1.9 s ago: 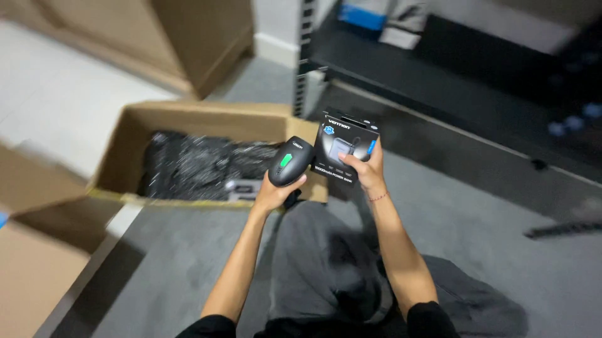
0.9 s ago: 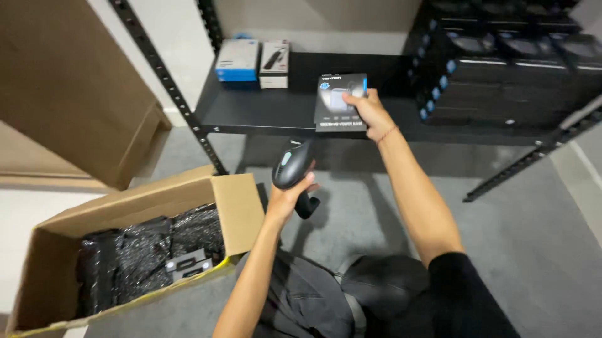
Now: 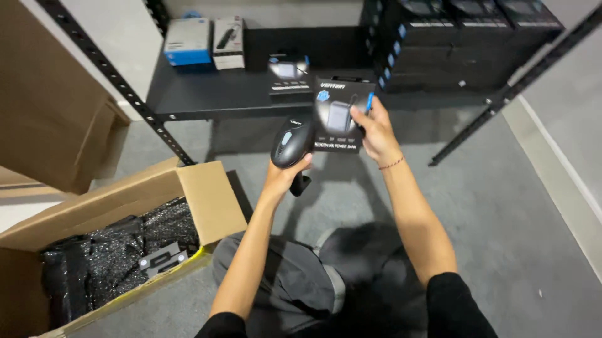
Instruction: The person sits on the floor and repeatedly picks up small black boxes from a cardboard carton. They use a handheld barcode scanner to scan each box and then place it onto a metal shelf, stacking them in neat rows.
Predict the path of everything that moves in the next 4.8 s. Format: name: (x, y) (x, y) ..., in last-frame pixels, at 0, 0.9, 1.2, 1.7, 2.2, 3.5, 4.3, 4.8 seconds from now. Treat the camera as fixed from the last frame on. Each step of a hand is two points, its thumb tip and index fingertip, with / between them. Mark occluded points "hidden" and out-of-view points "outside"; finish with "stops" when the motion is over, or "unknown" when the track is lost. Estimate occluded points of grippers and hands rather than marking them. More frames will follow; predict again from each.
black handheld barcode scanner: (293, 143) (315, 158) (311, 161) (340, 178) (337, 170) (306, 100) (277, 115) (250, 150)
black Vention power bank box: (342, 115) (367, 121) (373, 117) (371, 108) (362, 103) (344, 34) (349, 33) (349, 33)
left hand: (312, 157)/(304, 145) (338, 177)/(332, 178) (332, 182)/(327, 183) (355, 202)/(348, 209) (353, 194)/(346, 198) (319, 120)/(315, 126) (294, 135)/(292, 139) (272, 168)/(270, 168)
right hand: (352, 106)/(356, 97) (393, 134)/(370, 109) (404, 128)/(362, 105) (399, 119)/(360, 96) (382, 123)/(367, 106) (333, 54)/(341, 44) (311, 69)/(323, 63) (267, 87)/(301, 66)

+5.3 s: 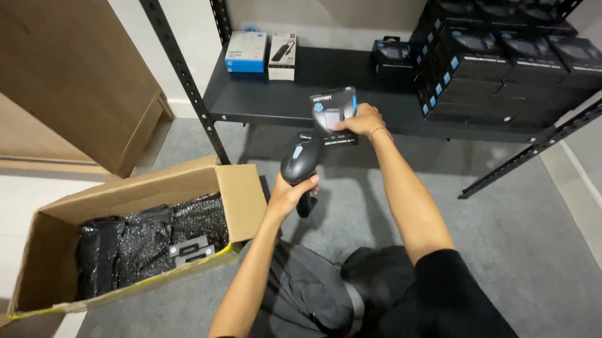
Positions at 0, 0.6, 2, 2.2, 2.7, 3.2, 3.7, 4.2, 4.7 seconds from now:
black handheld barcode scanner: (301, 159) (322, 188) (355, 220) (363, 223) (367, 230) (363, 207) (355, 153) (337, 163) (345, 130)
black Vention power bank box: (335, 115) (367, 186) (401, 186) (404, 178) (405, 174) (398, 174) (395, 109) (401, 97) (400, 96)
left hand: (318, 178)/(316, 178) (337, 212)/(331, 195) (369, 245)/(364, 248) (376, 250)/(374, 258) (376, 257)/(369, 267) (375, 232)/(372, 218) (377, 171)/(367, 159) (358, 183)/(353, 180) (357, 150)/(350, 147)
right hand: (333, 129)/(356, 114) (379, 186)/(380, 172) (429, 198)/(401, 175) (431, 190)/(404, 165) (432, 187)/(397, 162) (408, 197)/(392, 170) (380, 133)/(409, 113) (381, 109)/(413, 99) (383, 114)/(405, 102)

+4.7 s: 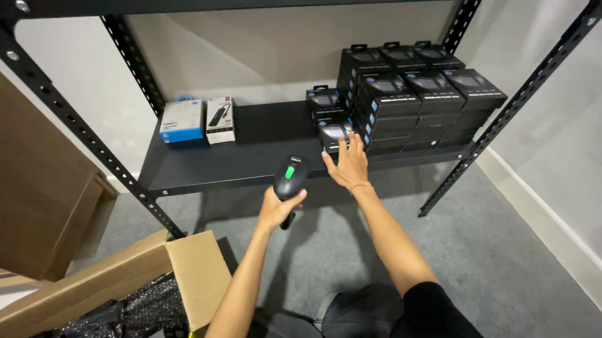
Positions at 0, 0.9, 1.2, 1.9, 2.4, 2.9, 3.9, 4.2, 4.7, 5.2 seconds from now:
black handheld barcode scanner: (291, 177) outside outside outside outside outside outside outside outside (174, 320)
black Vention power bank box: outside outside outside outside outside outside outside outside outside (233, 305)
black Vention power bank box: outside outside outside outside outside outside (139, 331) (140, 328) (128, 322) (221, 263)
left hand: (306, 194)/(299, 192) outside outside outside outside outside outside outside outside (204, 329)/(189, 318)
right hand: (324, 154)/(341, 139) (186, 261)/(186, 259) outside outside/(143, 329) outside/(147, 333) outside/(146, 334) outside outside/(135, 334) outside/(126, 311) (237, 282)/(237, 264)

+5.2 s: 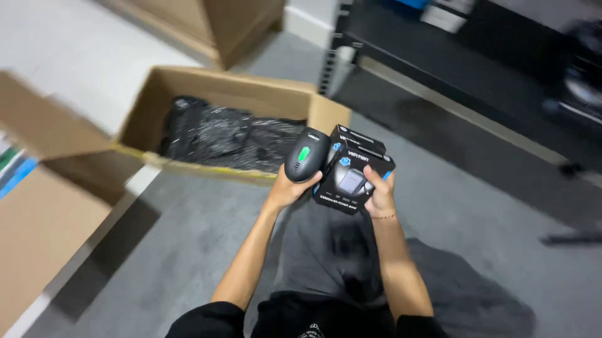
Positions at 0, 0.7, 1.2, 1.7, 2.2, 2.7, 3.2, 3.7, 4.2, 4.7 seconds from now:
black handheld barcode scanner: (306, 156) (432, 149) (433, 116) (436, 101) (437, 165) (479, 182) (463, 204) (481, 220) (489, 237) (478, 205)
black Vention power bank box: (353, 178) (490, 173) (504, 70) (518, 82) (488, 190) (517, 190) (526, 198) (525, 198) (525, 197) (510, 196)
black Vention power bank box: (357, 141) (477, 141) (483, 96) (487, 71) stops
left hand: (321, 178)/(315, 163) (437, 180)/(435, 164) (450, 141)/(442, 136) (452, 124)/(444, 117) (450, 193)/(443, 179) (487, 215)/(481, 196) (463, 234)/(457, 232) (478, 252)/(466, 256) (485, 267)/(468, 272) (485, 237)/(475, 216)
right hand: (364, 164)/(372, 151) (501, 178)/(523, 168) (510, 64)/(508, 77) (534, 82)/(529, 88) (504, 192)/(523, 182) (535, 210)/(528, 176) (560, 225)/(529, 177) (562, 221)/(540, 177) (556, 220)/(537, 179) (554, 208)/(523, 175)

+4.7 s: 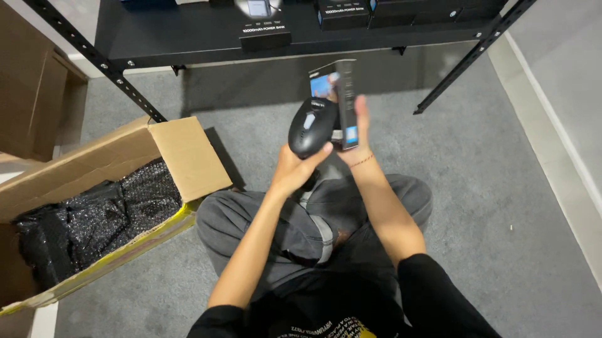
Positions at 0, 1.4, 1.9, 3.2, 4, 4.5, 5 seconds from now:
black handheld barcode scanner: (312, 127) outside outside outside (206, 96) (254, 143) (258, 129)
black Vention power bank box: (335, 101) outside stops
black Vention power bank box: (262, 20) (262, 20) (262, 20) (262, 20) (251, 33) (299, 134) (308, 103)
left hand: (330, 148)/(320, 136) (271, 13)/(273, 29) outside/(278, 10) (259, 6)/(268, 26) (228, 106)/(233, 103) (275, 157)/(263, 139) (278, 146)/(278, 155)
right hand: (364, 91)/(332, 79) outside outside outside (245, 75)/(281, 11) (302, 156)/(331, 125) (316, 116)/(331, 90)

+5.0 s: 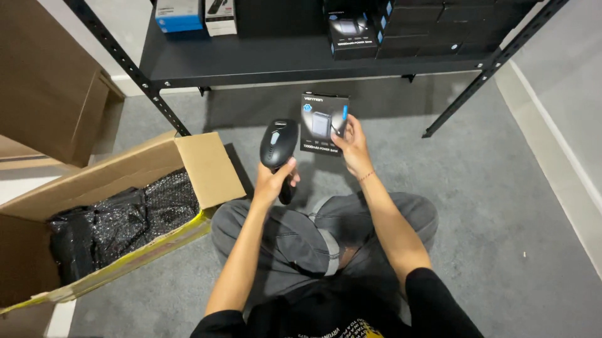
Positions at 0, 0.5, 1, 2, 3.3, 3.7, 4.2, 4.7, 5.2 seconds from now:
black handheld barcode scanner: (278, 144) (282, 143) (299, 149) (331, 167) (283, 86) (291, 52) (290, 67) (277, 74) (288, 75)
black Vention power bank box: (324, 124) (321, 133) (349, 126) (342, 118) (350, 18) (349, 22) stops
left hand: (296, 159)/(295, 167) (305, 153)/(297, 144) (316, 166)/(316, 163) (342, 188)/(338, 200) (305, 103)/(304, 91) (311, 69)/(310, 64) (307, 84)/(305, 83) (295, 88)/(292, 86) (304, 91)/(296, 88)
right hand: (330, 135)/(345, 113) (335, 133)/(335, 116) (373, 134)/(343, 116) (363, 127)/(334, 110) (331, 35)/(354, 19) (329, 36)/(349, 28) (330, 55)/(345, 33) stops

